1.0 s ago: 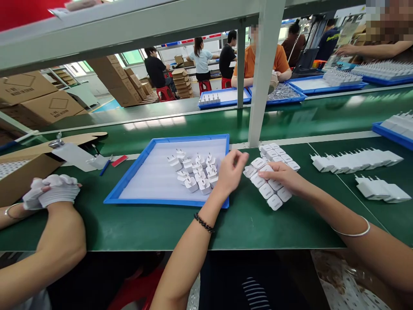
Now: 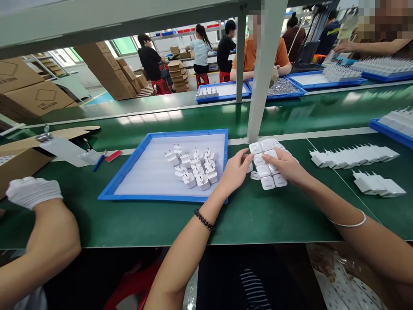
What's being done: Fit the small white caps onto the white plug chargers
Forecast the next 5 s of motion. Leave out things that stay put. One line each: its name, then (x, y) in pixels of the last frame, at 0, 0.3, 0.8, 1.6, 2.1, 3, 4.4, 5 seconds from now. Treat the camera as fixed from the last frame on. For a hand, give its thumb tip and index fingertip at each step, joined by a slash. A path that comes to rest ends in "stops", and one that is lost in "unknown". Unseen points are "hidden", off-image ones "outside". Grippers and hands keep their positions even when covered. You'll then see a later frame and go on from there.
sheet of white caps: (267, 165) (255, 160) (261, 174) (258, 173) (261, 166) (261, 170) (259, 171) (257, 166)
left hand: (254, 156)/(255, 152) (245, 154)/(238, 143) (261, 160)/(261, 165) (215, 137)/(216, 152) (248, 164)/(257, 154) (260, 162)/(266, 162) (259, 157)/(254, 165) (233, 137)/(232, 150)
right hand: (259, 155)/(259, 156) (254, 168)/(254, 168) (257, 170)/(259, 172) (254, 174)/(260, 177) (256, 175)/(261, 172) (256, 173)/(262, 175) (255, 175)/(262, 177) (260, 173)/(267, 177)

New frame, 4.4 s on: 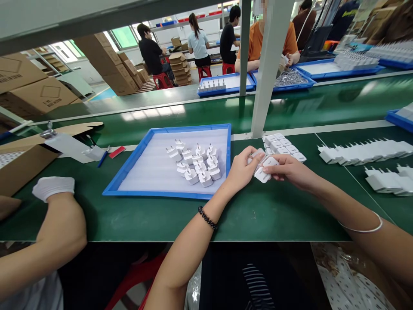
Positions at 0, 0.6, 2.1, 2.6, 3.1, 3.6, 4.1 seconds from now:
sheet of white caps: (263, 167) (262, 162) (273, 155) (271, 156) (266, 157) (271, 150) (269, 141)
left hand: (264, 152)/(259, 161) (236, 131)/(235, 145) (254, 152)/(255, 156) (270, 161)/(268, 152) (267, 163)/(263, 150) (264, 161)/(270, 145) (259, 153)/(255, 150)
right hand: (259, 171)/(267, 174) (265, 170)/(272, 174) (270, 152)/(273, 157) (268, 150)/(270, 156) (264, 155)/(268, 160) (265, 156)/(266, 158) (274, 149)/(273, 150)

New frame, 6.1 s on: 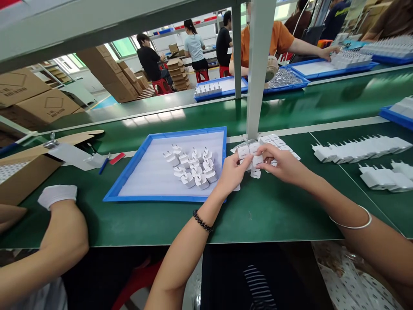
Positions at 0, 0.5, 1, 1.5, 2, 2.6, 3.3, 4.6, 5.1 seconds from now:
sheet of white caps: (248, 155) (242, 156) (249, 153) (250, 155) (250, 158) (225, 148) (257, 158) (251, 161) (285, 152)
left hand: (255, 155)/(255, 160) (247, 152)/(248, 162) (252, 154)/(253, 158) (252, 154)/(254, 157) (253, 155)/(253, 160) (227, 145)/(229, 148) (266, 169)/(264, 169) (248, 152)/(242, 164) (286, 150)/(288, 147)
right hand: (257, 166)/(258, 158) (255, 167)/(261, 170) (256, 163)/(255, 154) (256, 165)/(255, 158) (259, 164)/(258, 167) (259, 161)/(261, 164) (259, 152)/(259, 156) (387, 189)/(375, 174) unknown

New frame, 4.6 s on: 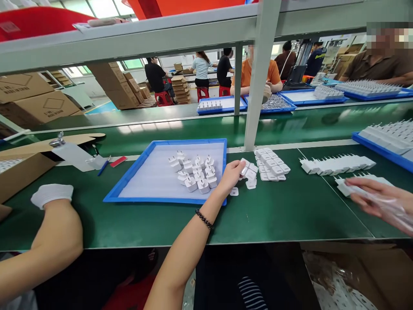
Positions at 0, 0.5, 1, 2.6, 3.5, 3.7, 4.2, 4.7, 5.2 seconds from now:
sheet of white caps: (249, 170) (279, 163) (283, 158) stops
short row of white chargers: (361, 184) (361, 184) (361, 184) (361, 184) (361, 184) (361, 184) (361, 184) (338, 183) (285, 187)
left hand: (247, 160)/(242, 171) (279, 159)/(281, 158) (352, 225)/(349, 222) unknown

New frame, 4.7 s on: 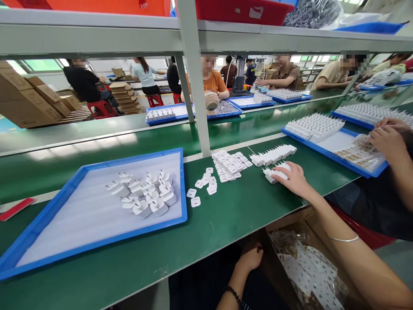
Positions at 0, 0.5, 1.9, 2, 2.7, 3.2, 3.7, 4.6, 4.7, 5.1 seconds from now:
short row of white chargers: (278, 173) (240, 187) stops
white plug charger: hidden hidden (221, 183) (216, 181) stops
small white cap: hidden hidden (226, 158) (224, 161) (224, 165) (221, 168) (220, 175) stops
left hand: (265, 251)/(263, 248) (265, 261)/(268, 255) (228, 185)/(222, 177) (225, 183)/(220, 177) (221, 181)/(215, 175) (220, 180)/(221, 173) stops
right hand: (272, 174)/(272, 171) (235, 191)/(238, 182) (223, 157)/(225, 159) (222, 159)/(225, 162) (220, 164)/(221, 166) (224, 166)/(219, 162) (222, 174)/(217, 171) stops

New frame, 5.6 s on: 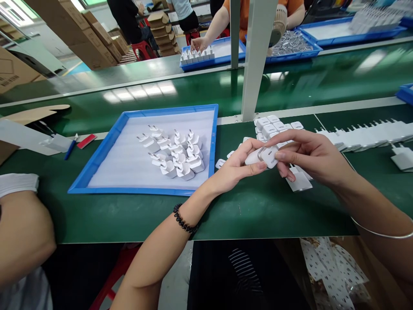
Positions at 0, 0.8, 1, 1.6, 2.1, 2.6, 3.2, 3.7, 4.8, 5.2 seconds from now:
white plug charger: (258, 158) (258, 159) (259, 159) (259, 159) (259, 159) (259, 161) (254, 168) stops
small white cap: (270, 156) (270, 158) (270, 159) (268, 158) (268, 158) (267, 161) (260, 169) stops
left hand: (271, 164)/(267, 154) (274, 167)/(269, 154) (275, 170)/(271, 156) (268, 160)/(270, 155) (267, 159)/(272, 156) (266, 161)/(271, 157) (270, 186)/(267, 167) (270, 183)/(268, 167) (274, 184)/(267, 166) (274, 183)/(267, 166)
right hand: (275, 156)/(266, 149) (274, 156)/(263, 147) (274, 158)/(268, 147) (273, 157)/(274, 152) (271, 162)/(283, 152) (269, 163)/(283, 155) (267, 171)/(278, 168) (265, 169)/(275, 168) (264, 168)/(276, 164) (264, 170)/(277, 164)

